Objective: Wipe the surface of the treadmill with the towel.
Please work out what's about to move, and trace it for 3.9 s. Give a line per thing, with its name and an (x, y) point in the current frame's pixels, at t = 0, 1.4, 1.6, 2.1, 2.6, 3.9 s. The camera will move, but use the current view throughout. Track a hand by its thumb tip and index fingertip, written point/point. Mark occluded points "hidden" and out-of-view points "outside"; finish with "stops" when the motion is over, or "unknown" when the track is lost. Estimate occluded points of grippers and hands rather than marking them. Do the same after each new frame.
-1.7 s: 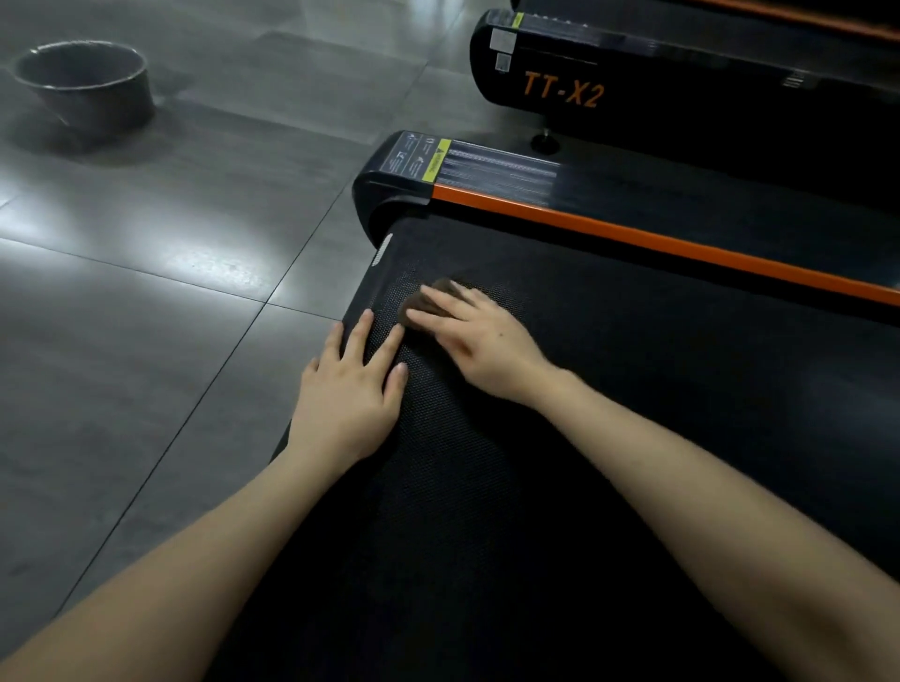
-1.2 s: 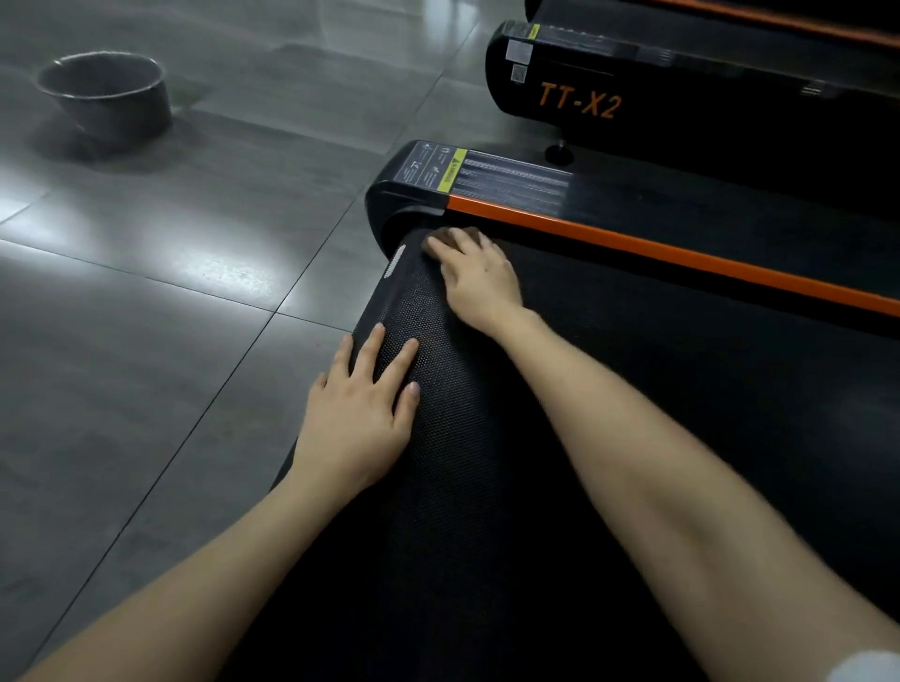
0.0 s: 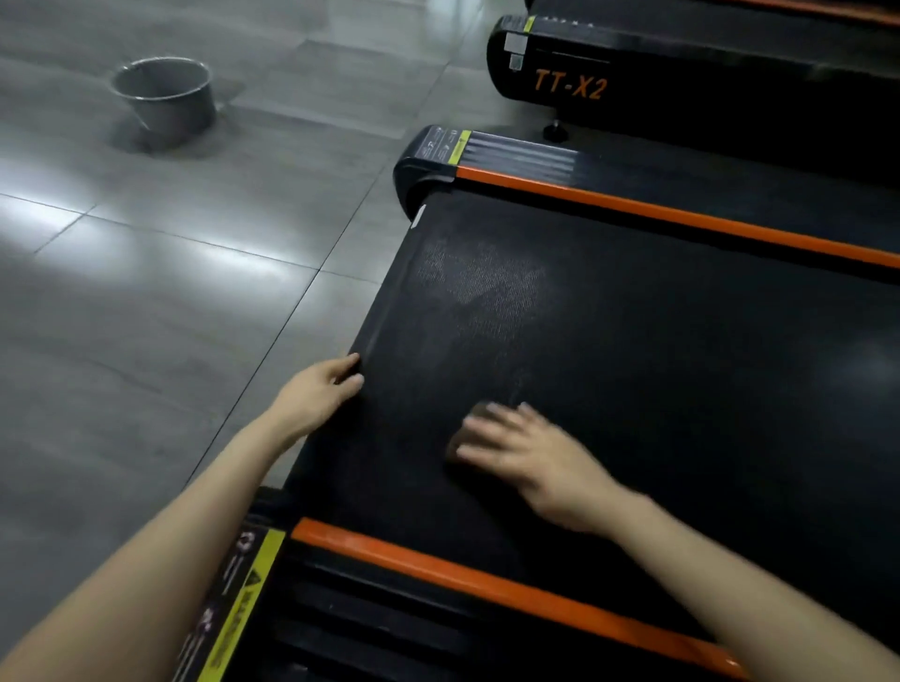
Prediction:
brown towel with white trim: (474, 430) (441, 307) (395, 391) (407, 328) (457, 194) (324, 436)
left hand: (363, 379)/(360, 352) (370, 406)/(364, 361) (353, 357)/(352, 349) (383, 305)/(380, 288) (383, 301)/(380, 280) (331, 314)/(353, 312)
right hand: (503, 467)/(463, 445) (436, 327)/(418, 304) (410, 423)/(378, 411) (413, 356)/(391, 338) (460, 199)/(457, 184) (338, 477)/(302, 449)

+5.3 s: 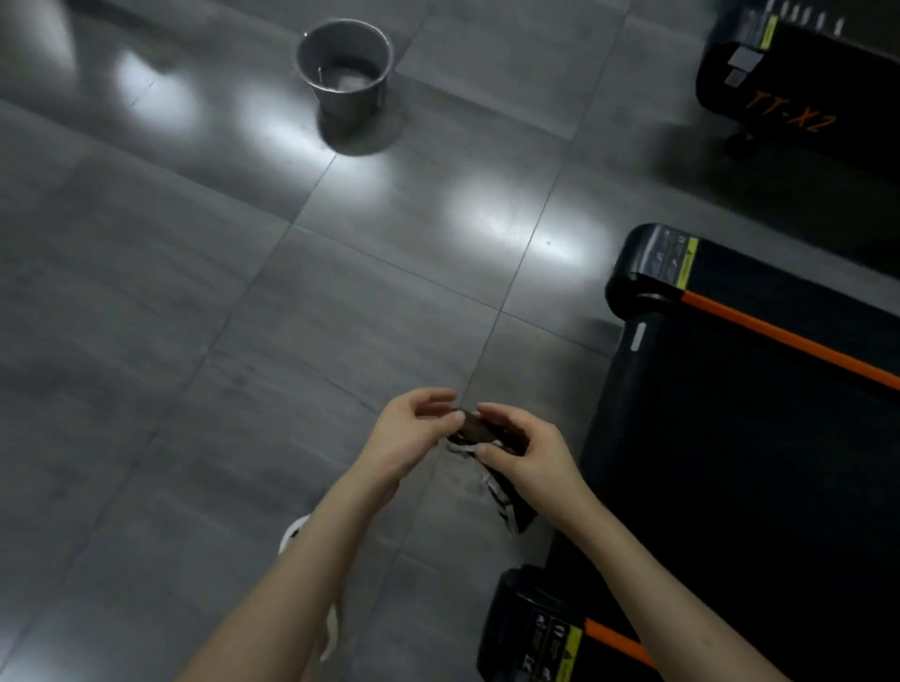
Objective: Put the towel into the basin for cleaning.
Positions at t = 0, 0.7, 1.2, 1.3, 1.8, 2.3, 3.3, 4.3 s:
brown towel with white trim: (492, 450) (337, 8) outside outside (348, 66) (347, 87) (345, 56) (344, 58)
left hand: (461, 413)/(459, 394) outside outside outside (326, 40)/(329, 37) (325, 56)/(333, 57) (336, 52)/(342, 60) (336, 29)/(353, 49)
right hand: (476, 449)/(474, 406) outside outside outside (353, 64)/(348, 49) (353, 98)/(334, 80) (337, 44)/(344, 67) (341, 34)/(340, 46)

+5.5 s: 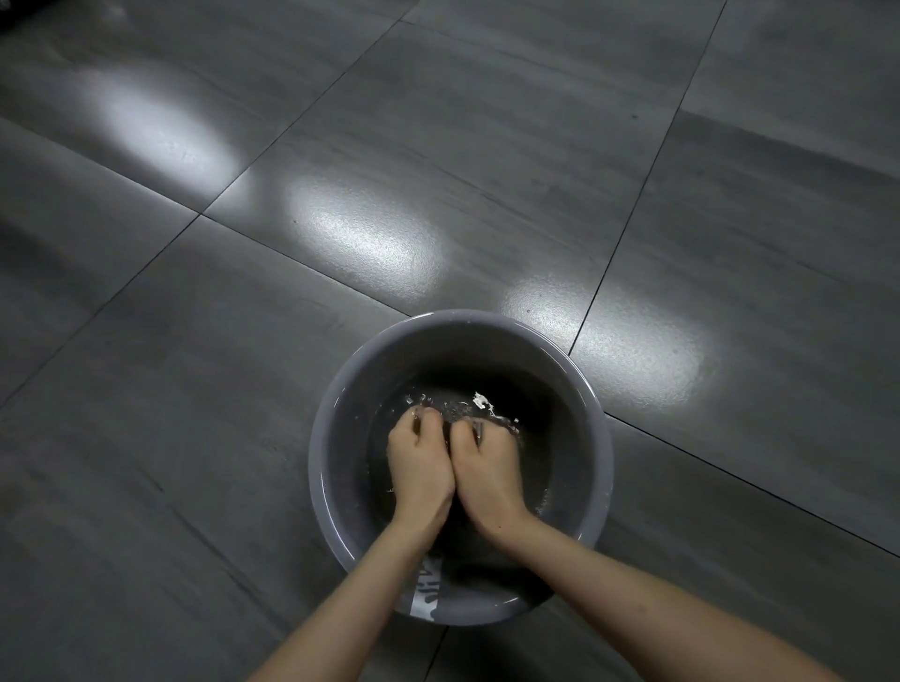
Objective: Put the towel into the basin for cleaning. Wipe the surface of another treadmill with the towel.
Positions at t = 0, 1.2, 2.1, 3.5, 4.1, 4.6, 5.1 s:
brown towel with white trim: (450, 422) outside hidden outside hidden hidden hidden
left hand: (427, 418)/(438, 436) outside unknown
right hand: (457, 426)/(455, 460) outside unknown

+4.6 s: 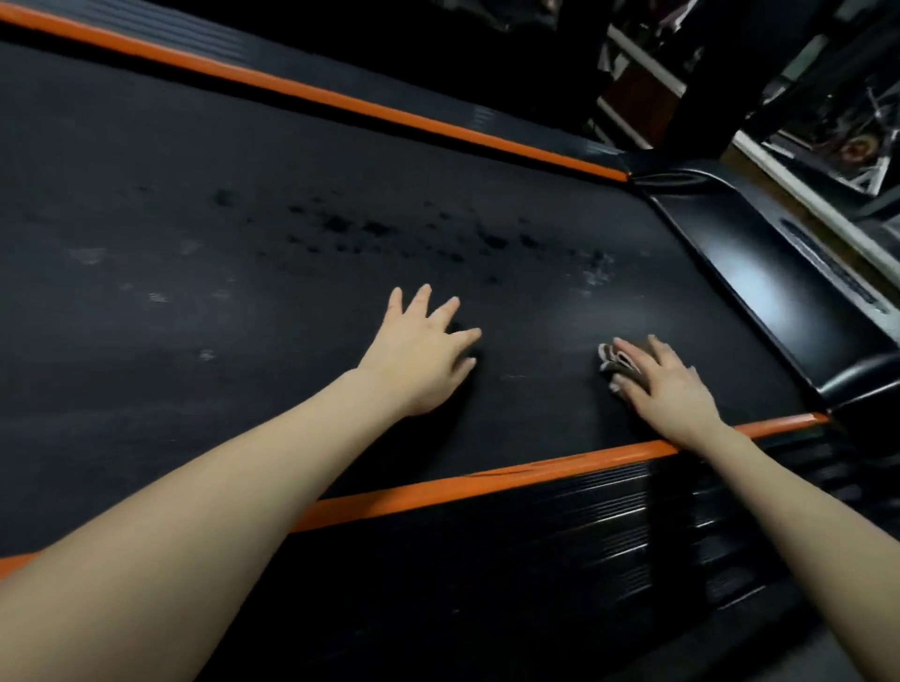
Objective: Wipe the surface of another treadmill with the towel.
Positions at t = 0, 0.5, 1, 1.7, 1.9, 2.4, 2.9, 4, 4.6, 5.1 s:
brown towel with white trim: (624, 364) (681, 349) (712, 357) (753, 360) (754, 358) (707, 346) (679, 318) (647, 270) (630, 240) (644, 227)
left hand: (476, 354)/(481, 321) (567, 350)/(554, 314) (556, 351)/(553, 315) (608, 339)/(604, 310) (607, 314)/(601, 287) (619, 310)/(599, 287) (611, 314)/(589, 295) (619, 264)/(603, 242) stops
right hand: (616, 376)/(619, 339) (666, 363)/(659, 342) (703, 368)/(701, 343) (725, 359)/(735, 339) (739, 355)/(742, 339) (708, 369)/(695, 348) (691, 335)/(670, 326) (653, 279)/(640, 272) (644, 254)/(627, 243) (653, 234)/(638, 225)

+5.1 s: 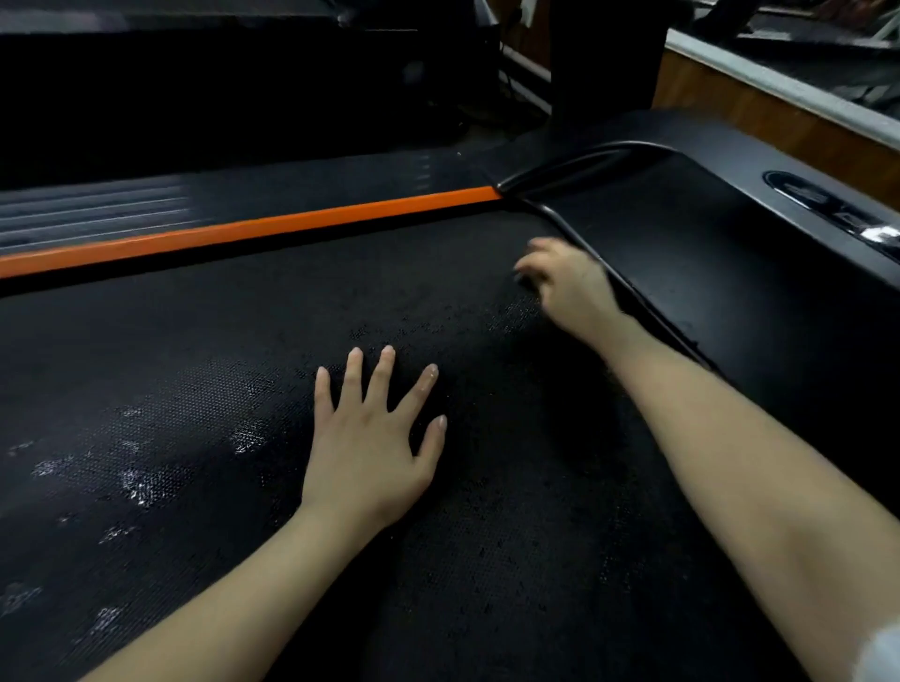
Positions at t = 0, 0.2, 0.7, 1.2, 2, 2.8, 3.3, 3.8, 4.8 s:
brown towel with white trim: (529, 274) (441, 269) (433, 240) (483, 234) (617, 364) (731, 472) (681, 544) (569, 512) (512, 378)
left hand: (441, 415)/(430, 364) (441, 413)/(429, 361) (441, 412)/(431, 361) (437, 417)/(426, 374) (444, 420)/(432, 357) (439, 414)/(428, 358) (415, 479)/(405, 407) (355, 566)/(349, 480) (357, 561)/(350, 491)
right hand: (546, 283)/(520, 273) (455, 282)/(436, 270) (442, 240)/(427, 236) (489, 235)/(475, 232) (625, 385)/(603, 361) (751, 515)/(697, 462) (684, 586)/(650, 526) (613, 535)/(548, 500) (507, 410)/(499, 355)

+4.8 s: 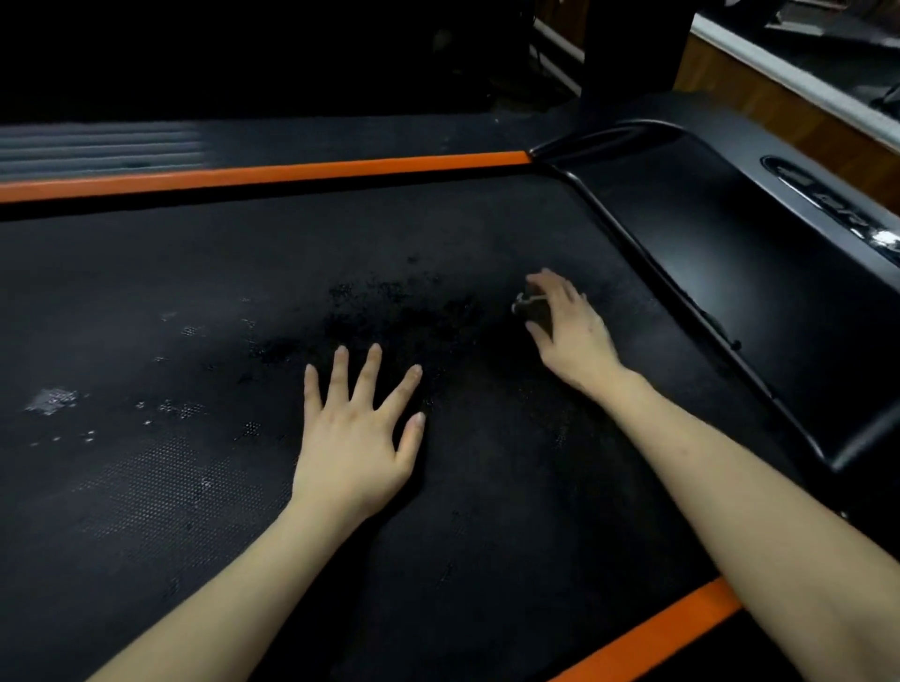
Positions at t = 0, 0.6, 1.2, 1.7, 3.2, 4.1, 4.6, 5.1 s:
brown towel with white trim: (536, 304) (539, 305) (445, 324) (424, 308) (400, 189) (478, 231) (549, 318) (554, 384)
left hand: (419, 414)/(409, 375) (367, 343)/(355, 301) (364, 345)/(355, 300) (365, 345)/(355, 303) (364, 348)/(355, 316) (362, 343)/(355, 299) (363, 343)/(355, 300) (348, 346)/(338, 298)
right hand: (530, 328)/(526, 285) (521, 313)/(544, 258) (421, 369)/(414, 347) (426, 342)/(407, 334) (400, 196)/(390, 177) (484, 250)/(466, 230) (548, 341)/(531, 319) (550, 409)/(532, 374)

